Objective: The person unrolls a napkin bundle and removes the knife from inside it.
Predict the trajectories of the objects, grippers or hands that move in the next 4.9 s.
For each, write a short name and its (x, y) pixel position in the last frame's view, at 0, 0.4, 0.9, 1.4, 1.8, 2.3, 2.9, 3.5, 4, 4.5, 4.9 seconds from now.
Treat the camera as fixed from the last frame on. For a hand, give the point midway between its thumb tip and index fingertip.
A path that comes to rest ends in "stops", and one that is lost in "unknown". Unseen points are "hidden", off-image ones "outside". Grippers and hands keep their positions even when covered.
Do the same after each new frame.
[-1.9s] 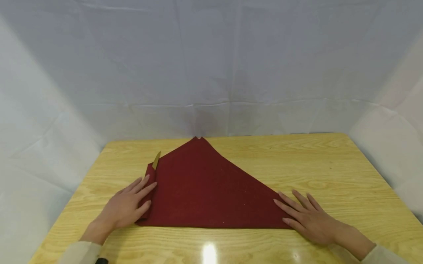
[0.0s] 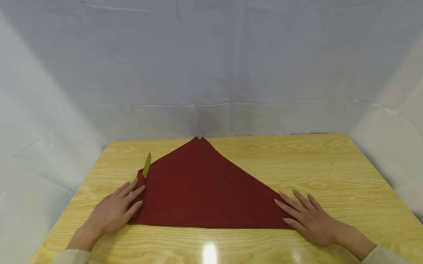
gold table knife: (145, 173) (145, 174) (142, 174) (138, 173) (133, 178) (133, 178) (132, 179) (132, 178) (131, 178) (131, 178) (126, 179)
left hand: (141, 193) (147, 194) (140, 192) (135, 193) (129, 192) (132, 195) (130, 196) (127, 196) stops

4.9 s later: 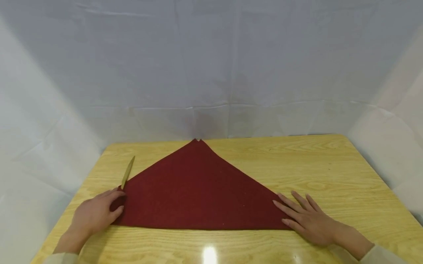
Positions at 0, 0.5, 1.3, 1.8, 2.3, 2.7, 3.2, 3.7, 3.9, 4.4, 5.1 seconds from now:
left hand: (123, 199) (118, 197) (112, 197) (119, 204) (112, 203) (106, 203) (107, 207) (106, 209) (109, 209) (103, 209) (100, 213)

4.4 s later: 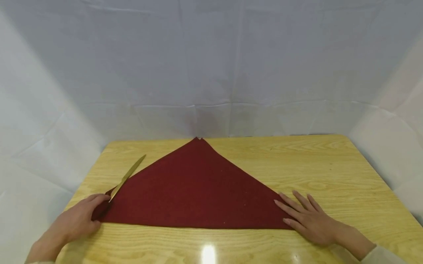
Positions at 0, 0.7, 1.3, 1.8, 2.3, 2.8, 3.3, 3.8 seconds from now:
left hand: (104, 207) (100, 211) (99, 204) (98, 204) (93, 205) (89, 208) (86, 209) (81, 210)

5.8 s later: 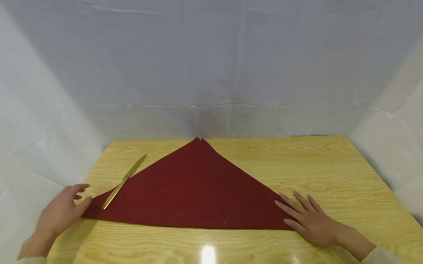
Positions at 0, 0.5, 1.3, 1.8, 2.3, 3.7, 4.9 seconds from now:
left hand: (91, 189) (101, 189) (109, 191) (112, 192) (114, 191) (113, 187) (110, 189)

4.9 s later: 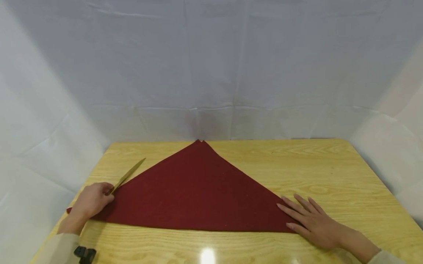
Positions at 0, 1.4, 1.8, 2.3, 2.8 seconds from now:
gold table knife: (121, 183) (124, 167) stops
left hand: (111, 190) (117, 171) (119, 172) (120, 173) (120, 175)

